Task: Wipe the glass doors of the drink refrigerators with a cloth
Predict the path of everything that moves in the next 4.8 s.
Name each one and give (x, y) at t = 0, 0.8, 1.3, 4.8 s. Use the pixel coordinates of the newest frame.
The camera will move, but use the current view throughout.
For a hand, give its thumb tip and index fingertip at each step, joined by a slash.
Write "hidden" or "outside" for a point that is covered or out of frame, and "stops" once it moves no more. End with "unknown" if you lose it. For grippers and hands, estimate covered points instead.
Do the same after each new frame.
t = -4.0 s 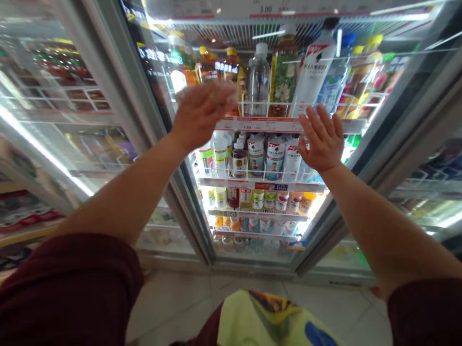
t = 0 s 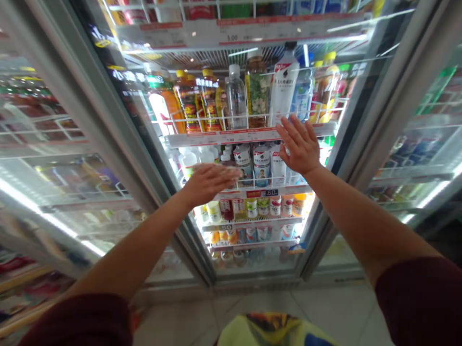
crumpled beige cloth: (219, 173) (231, 166) (234, 153) (176, 158)
left hand: (217, 174)/(231, 168) (231, 169)/(250, 164) (237, 155)/(250, 143) (200, 179)/(204, 164)

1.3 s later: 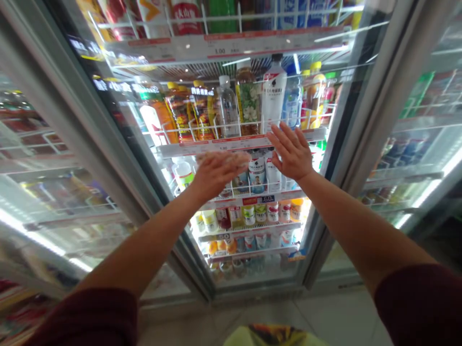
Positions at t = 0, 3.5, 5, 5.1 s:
crumpled beige cloth: (227, 161) (169, 168) (250, 177) (243, 196)
left hand: (231, 164)/(243, 151) (195, 188)/(198, 173) (197, 180)/(194, 162) (198, 180)/(194, 162)

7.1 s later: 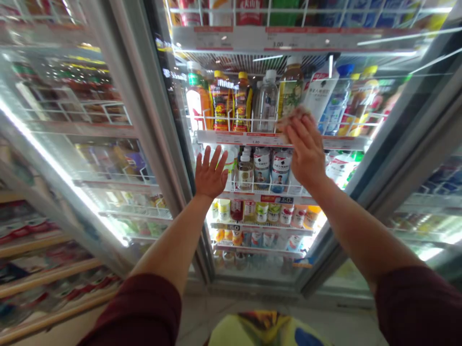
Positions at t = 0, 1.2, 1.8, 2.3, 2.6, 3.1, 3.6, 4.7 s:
crumpled beige cloth: (293, 120) (291, 193) (269, 156) (286, 94) (246, 157) (271, 157) (333, 140) (253, 135)
right hand: (290, 153)/(285, 135) (302, 196)/(292, 189) (276, 172)/(265, 162) (276, 135)/(265, 116) (255, 164)/(239, 154) (283, 170)/(271, 159) (328, 167)/(321, 154) (254, 161)/(248, 146)

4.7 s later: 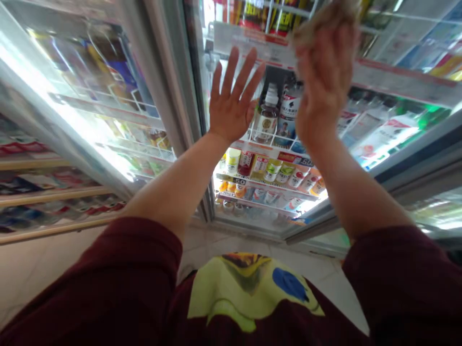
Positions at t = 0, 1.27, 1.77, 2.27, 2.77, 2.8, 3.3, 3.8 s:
crumpled beige cloth: (325, 23) (219, 13) (198, 48) outside outside outside outside (5, 50)
left hand: (257, 102)/(264, 66) (61, 65)/(26, 20) (49, 63)/outside outside outside outside outside (26, 79)/(7, 54)
right hand: (305, 83)/(300, 56) (221, 74)/(196, 28) (200, 89)/(178, 57) unknown

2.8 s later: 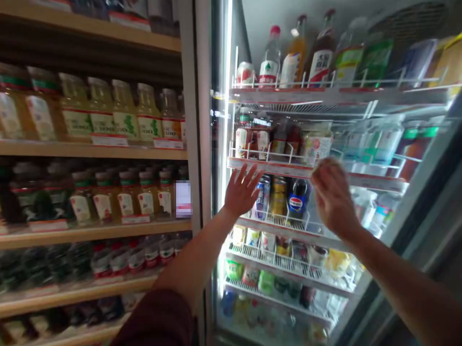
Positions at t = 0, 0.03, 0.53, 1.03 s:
crumpled beige cloth: (326, 168) (306, 179) (292, 189) (297, 204)
left hand: (259, 190)/(263, 172) (259, 190)/(263, 172) (283, 213)/(290, 192) (299, 221)/(311, 210)
right hand: (324, 188)/(323, 171) (316, 191)/(311, 177) (294, 207)/(303, 185) (367, 191)/(379, 168)

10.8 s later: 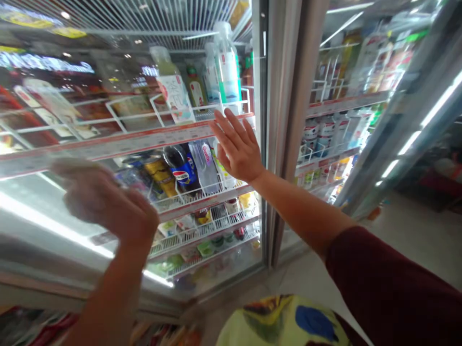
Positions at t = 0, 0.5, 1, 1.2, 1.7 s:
crumpled beige cloth: hidden (131, 177) (103, 187) (186, 190) (245, 157)
right hand: (221, 145)/(204, 122) (221, 145)/(204, 123) (222, 144)/(204, 124) (222, 155)/(206, 135) (258, 162)/(244, 139)

